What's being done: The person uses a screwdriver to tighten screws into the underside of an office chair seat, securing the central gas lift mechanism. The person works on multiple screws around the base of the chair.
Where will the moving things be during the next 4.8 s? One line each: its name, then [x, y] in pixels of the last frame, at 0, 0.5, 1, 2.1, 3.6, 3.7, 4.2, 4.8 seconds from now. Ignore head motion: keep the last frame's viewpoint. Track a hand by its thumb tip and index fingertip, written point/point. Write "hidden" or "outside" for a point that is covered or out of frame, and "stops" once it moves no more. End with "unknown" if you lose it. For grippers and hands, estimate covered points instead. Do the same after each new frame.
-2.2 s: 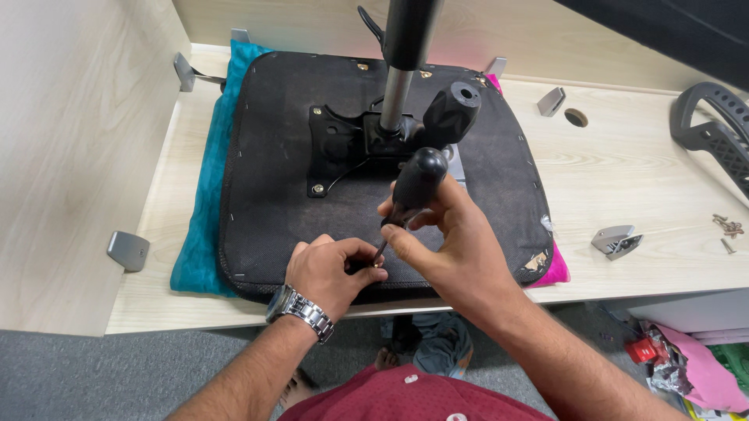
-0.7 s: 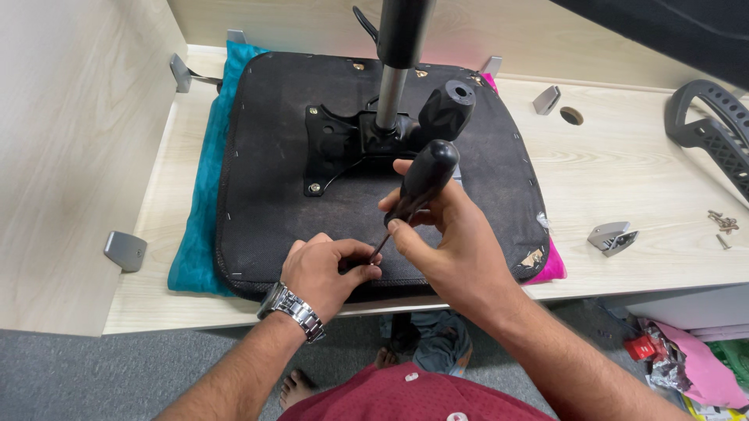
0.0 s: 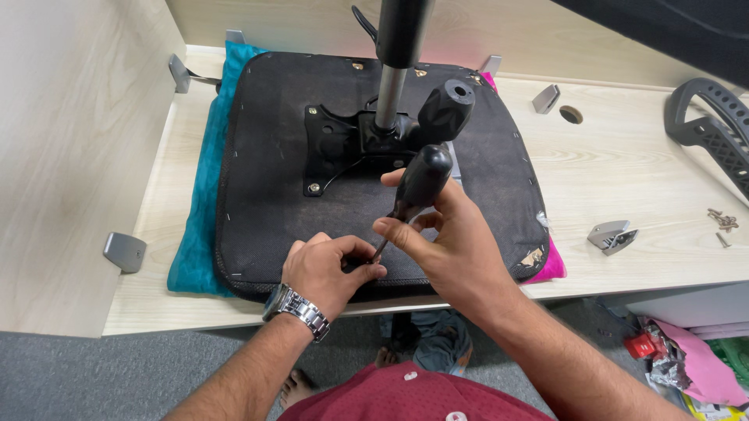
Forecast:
right hand: [380, 228]/[389, 181] [380, 231]/[391, 183] [377, 232]/[386, 174] [376, 234]/[386, 197] [378, 238]/[385, 200] [379, 231]/[384, 182] [385, 228]/[388, 184] [387, 223]/[395, 163]

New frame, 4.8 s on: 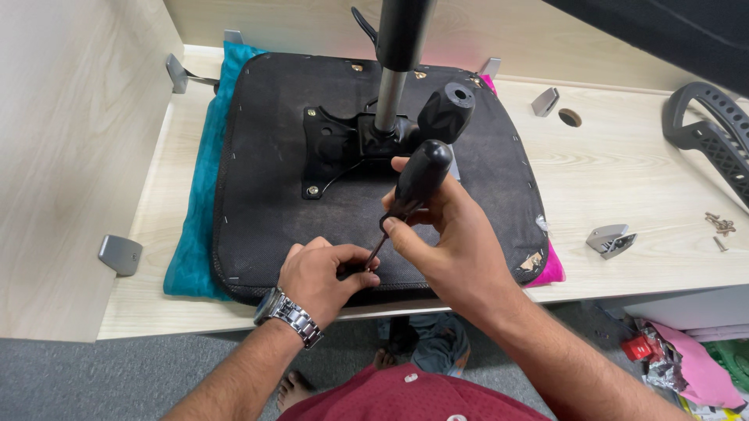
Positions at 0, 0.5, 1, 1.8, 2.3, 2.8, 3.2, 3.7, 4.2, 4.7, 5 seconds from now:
black-handled screwdriver: [408, 198] [409, 198] [408, 202] [401, 210] [392, 206] [384, 202] [391, 204] [389, 202] [388, 200] [396, 203] [401, 199]
right hand: [385, 228]/[394, 167] [392, 226]/[398, 163] [386, 234]/[393, 181] [373, 241]/[384, 186] [370, 238]/[376, 184] [370, 234]/[379, 197] [362, 235]/[376, 197] [365, 235]/[384, 199] [366, 231]/[376, 198] [368, 231]/[386, 203] [383, 231]/[384, 177]

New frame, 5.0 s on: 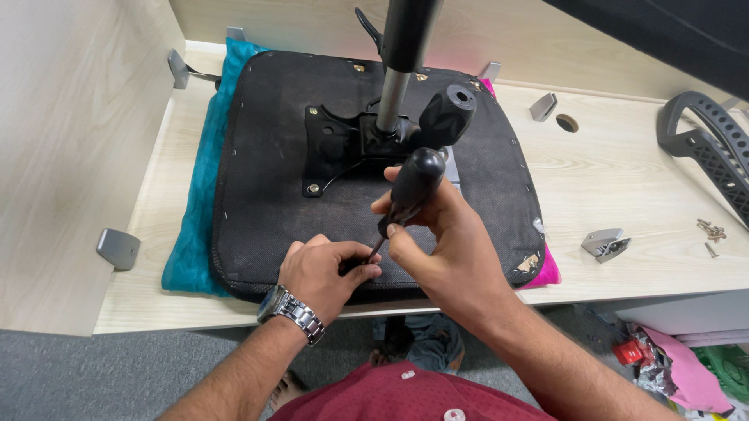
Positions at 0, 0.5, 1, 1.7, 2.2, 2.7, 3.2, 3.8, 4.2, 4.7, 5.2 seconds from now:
right hand: [388, 232]/[390, 178] [390, 227]/[390, 194] [383, 219]/[396, 180] [377, 226]/[392, 177] [383, 223]/[389, 178] [385, 224]/[398, 170] [385, 224]/[393, 172] [388, 227]/[398, 185] stops

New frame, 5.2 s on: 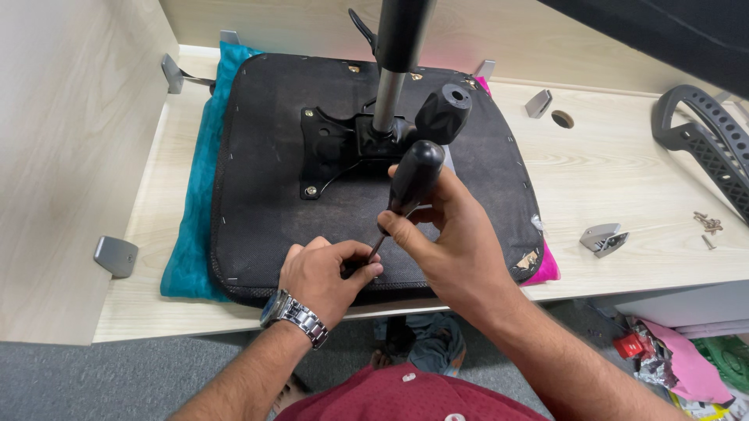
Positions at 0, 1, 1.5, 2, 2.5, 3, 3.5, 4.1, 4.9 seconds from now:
black-handled screwdriver: [406, 193] [406, 190] [402, 191] [397, 196] [405, 198] [404, 195] [408, 193] [412, 195] [409, 208]
right hand: [381, 222]/[393, 182] [384, 221]/[394, 177] [381, 219]/[391, 186] [382, 228]/[390, 188] [378, 227]/[393, 173] [384, 228]/[393, 172] [389, 224]/[399, 170] [389, 222]/[402, 165] [375, 233]/[392, 183]

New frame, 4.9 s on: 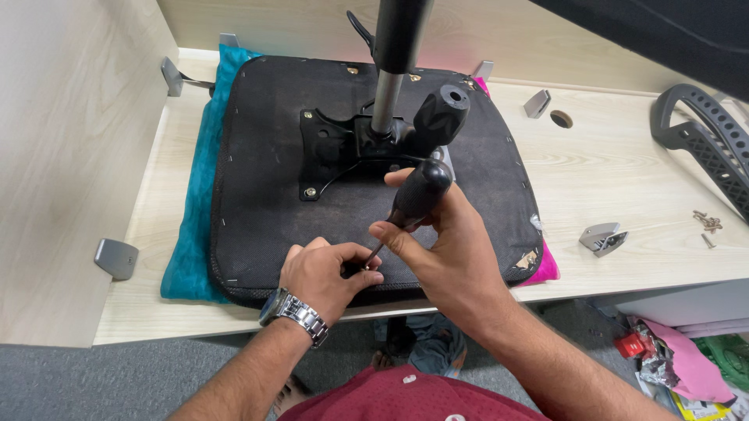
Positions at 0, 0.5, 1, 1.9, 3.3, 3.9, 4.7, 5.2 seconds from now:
black-handled screwdriver: [408, 209] [408, 205] [410, 203] [402, 201] [416, 196] [449, 244] [499, 227] [483, 257]
silver bolt: [364, 268] [364, 268] [366, 267] [371, 267] [356, 266] [321, 212] [323, 237] [323, 237]
black office chair: [372, 175] [372, 175] [372, 175] [372, 175] [372, 175] [372, 175] [372, 175] [412, 176]
left hand: [379, 279]/[368, 270] [382, 279]/[370, 271] [381, 279]/[371, 272] [384, 278]/[372, 270] [376, 273]/[369, 271] [330, 219]/[333, 210] [428, 227]/[425, 222] [606, 62]/[619, 67]
right hand: [375, 234]/[391, 184] [377, 233]/[392, 175] [378, 231]/[394, 173] [379, 232]/[389, 189] [395, 222]/[410, 160] [427, 231]/[428, 223] [482, 213]/[483, 205] [464, 246]/[467, 235]

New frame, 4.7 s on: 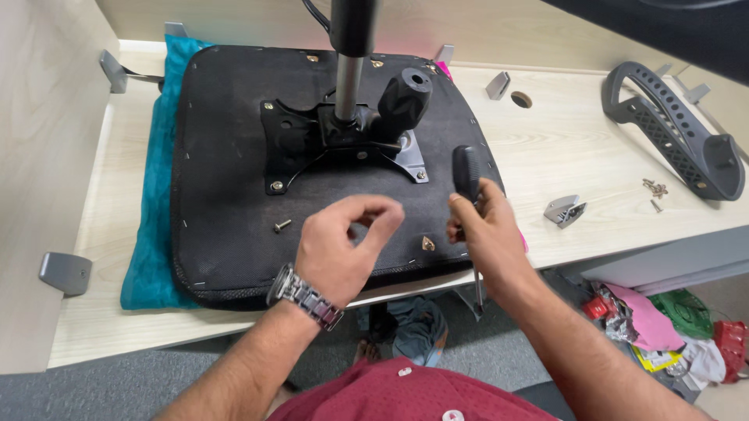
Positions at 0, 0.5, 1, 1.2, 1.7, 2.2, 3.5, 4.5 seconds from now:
black-handled screwdriver: [470, 210] [456, 241] [458, 258] [456, 267] [451, 278] [528, 183] [489, 191] [496, 187]
black office chair: [339, 167] [372, 165] [377, 166] [384, 168] [368, 182] [353, 174] stops
silver bolt: [427, 243] [427, 243] [427, 243] [427, 243] [427, 243] [427, 243] [457, 246] [456, 248]
left hand: [398, 215]/[395, 211] [559, 32]/[574, 41] [600, 27]/[596, 41] [614, 33]/[607, 47] [622, 64]/[592, 78] [421, 241]/[425, 237] [456, 252]/[448, 246] [453, 253]/[444, 249]
right hand: [453, 197]/[454, 189] [438, 231]/[440, 220] [435, 235]/[432, 230] [433, 239]/[431, 236] [433, 244]/[431, 247] [519, 180]/[526, 162] [476, 220]/[475, 183] [478, 213]/[480, 163]

